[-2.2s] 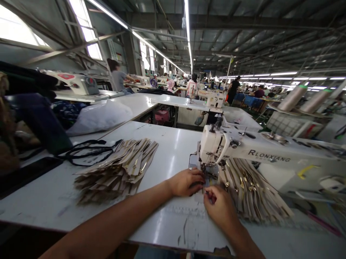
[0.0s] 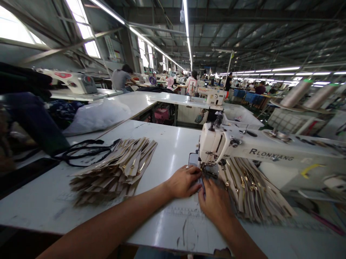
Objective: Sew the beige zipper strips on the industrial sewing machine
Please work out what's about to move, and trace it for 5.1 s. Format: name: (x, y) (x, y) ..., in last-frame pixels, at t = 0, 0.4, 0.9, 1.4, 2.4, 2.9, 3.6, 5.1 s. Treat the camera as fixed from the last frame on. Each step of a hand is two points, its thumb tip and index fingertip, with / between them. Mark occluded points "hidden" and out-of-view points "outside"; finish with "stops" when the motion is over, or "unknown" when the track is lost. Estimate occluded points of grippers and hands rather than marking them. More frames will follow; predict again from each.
beige zipper strip: (201, 177) (200, 174) (200, 174) (200, 173) (191, 172) (203, 204) (206, 216) (206, 219)
left hand: (200, 186)/(203, 177) (201, 187)/(203, 170) (201, 186)/(202, 169) (201, 186)/(202, 169) (196, 188)/(192, 193) (205, 174)/(197, 175) (201, 183)/(202, 182) (200, 181)/(202, 180)
right hand: (203, 187)/(202, 177) (204, 188)/(201, 181) (204, 189)/(201, 182) (203, 189)/(200, 182) (206, 186)/(201, 180) (209, 186)/(204, 180) (206, 184)/(202, 183) (206, 184)/(202, 187)

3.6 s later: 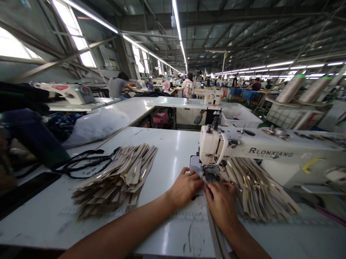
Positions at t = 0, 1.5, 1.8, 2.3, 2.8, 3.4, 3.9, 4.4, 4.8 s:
left hand: (204, 186)/(205, 184) (202, 183)/(204, 182) (203, 180)/(204, 179) (204, 180)/(206, 179) (205, 179)/(206, 181) (204, 180)/(204, 180) (203, 182)/(209, 181) stops
right hand: (208, 187)/(205, 186) (209, 186)/(205, 189) (209, 184)/(205, 185) (208, 182)/(205, 185) (208, 182)/(205, 183) (208, 181)/(206, 185) (213, 196)/(209, 188) (214, 198)/(206, 196) (213, 198)/(207, 196)

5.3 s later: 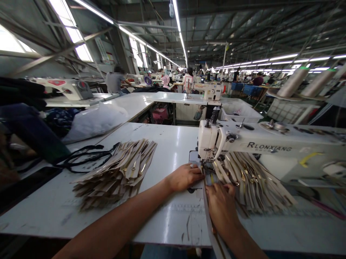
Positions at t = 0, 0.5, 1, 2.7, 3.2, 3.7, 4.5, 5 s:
beige zipper strip: (207, 210) (205, 199) (202, 187) (184, 173) hidden hidden hidden hidden
beige zipper strip: hidden hidden hidden (223, 174) (225, 175) (203, 193) (192, 164) (192, 166)
left hand: (200, 180)/(205, 178) (199, 180)/(202, 179) (199, 177)/(203, 176) (180, 171)/(182, 167) unknown
right hand: (212, 192)/(205, 193) (209, 181)/(204, 181) (205, 179)/(204, 172) (222, 177)/(225, 178) (225, 174)/(228, 175) unknown

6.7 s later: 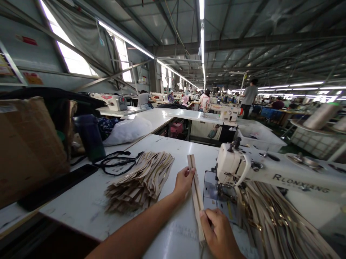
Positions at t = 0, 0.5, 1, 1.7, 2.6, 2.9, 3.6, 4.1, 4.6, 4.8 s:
beige zipper strip: (196, 196) (209, 198) (212, 201) (213, 205) (217, 198) (217, 197) (217, 195) (218, 194) (220, 196) (220, 199)
left hand: (197, 167)/(195, 172) (205, 184)/(206, 181) (214, 199)/(219, 200) (214, 200)/(216, 200) (218, 188)/(218, 190) (218, 187)/(218, 189) (217, 193)/(218, 189) (217, 197)/(215, 189) (219, 208)/(224, 208) (219, 208)/(223, 209)
right hand: (202, 213)/(201, 224) (216, 205)/(213, 210) (221, 212)/(217, 207) (225, 222)/(217, 214) (224, 206)/(221, 205) (224, 205)/(221, 203) (224, 208)/(220, 203) (225, 209)/(220, 205) (226, 215)/(225, 216) (226, 216)/(225, 218)

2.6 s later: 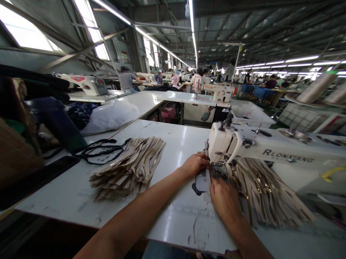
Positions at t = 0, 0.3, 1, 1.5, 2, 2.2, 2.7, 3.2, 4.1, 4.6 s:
beige zipper strip: (208, 176) (208, 175) (209, 174) (209, 173) (211, 175) (211, 177) (213, 179) (213, 180) (211, 174) (211, 169)
left hand: (209, 167)/(210, 169) (209, 166)/(209, 168) (208, 171)/(209, 168) (208, 175)/(206, 168) (209, 185)/(214, 184) (210, 185)/(214, 185) (210, 186)/(214, 188) (212, 187)/(214, 190) (211, 185)/(210, 179) (212, 183)/(212, 170)
right hand: (215, 182)/(212, 182) (215, 181)/(212, 180) (214, 184)/(211, 180) (215, 185)/(211, 182) (216, 190)/(215, 190) (217, 191)/(215, 193) (218, 192)/(216, 195) (217, 192)/(215, 196) (216, 186)/(214, 186) (215, 188)/(213, 178)

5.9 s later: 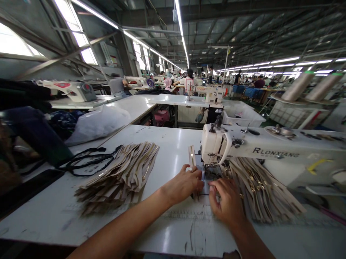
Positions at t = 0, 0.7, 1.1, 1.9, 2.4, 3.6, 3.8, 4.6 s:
beige zipper strip: (194, 170) (213, 211) (211, 217) (212, 218) (212, 219) (212, 219) (213, 220) (213, 224)
left hand: (199, 187)/(198, 193) (208, 184)/(206, 183) (205, 184)/(206, 184) (207, 183)/(207, 183) (208, 181)/(207, 181) (207, 179)/(207, 181) (207, 181)/(208, 181) (207, 181)/(212, 181)
right hand: (213, 189)/(208, 187) (214, 184)/(210, 188) (211, 183)/(207, 184) (211, 185)/(209, 183) (211, 185)/(208, 184) (210, 182)/(206, 182) (210, 182)/(206, 182) (212, 193)/(209, 185)

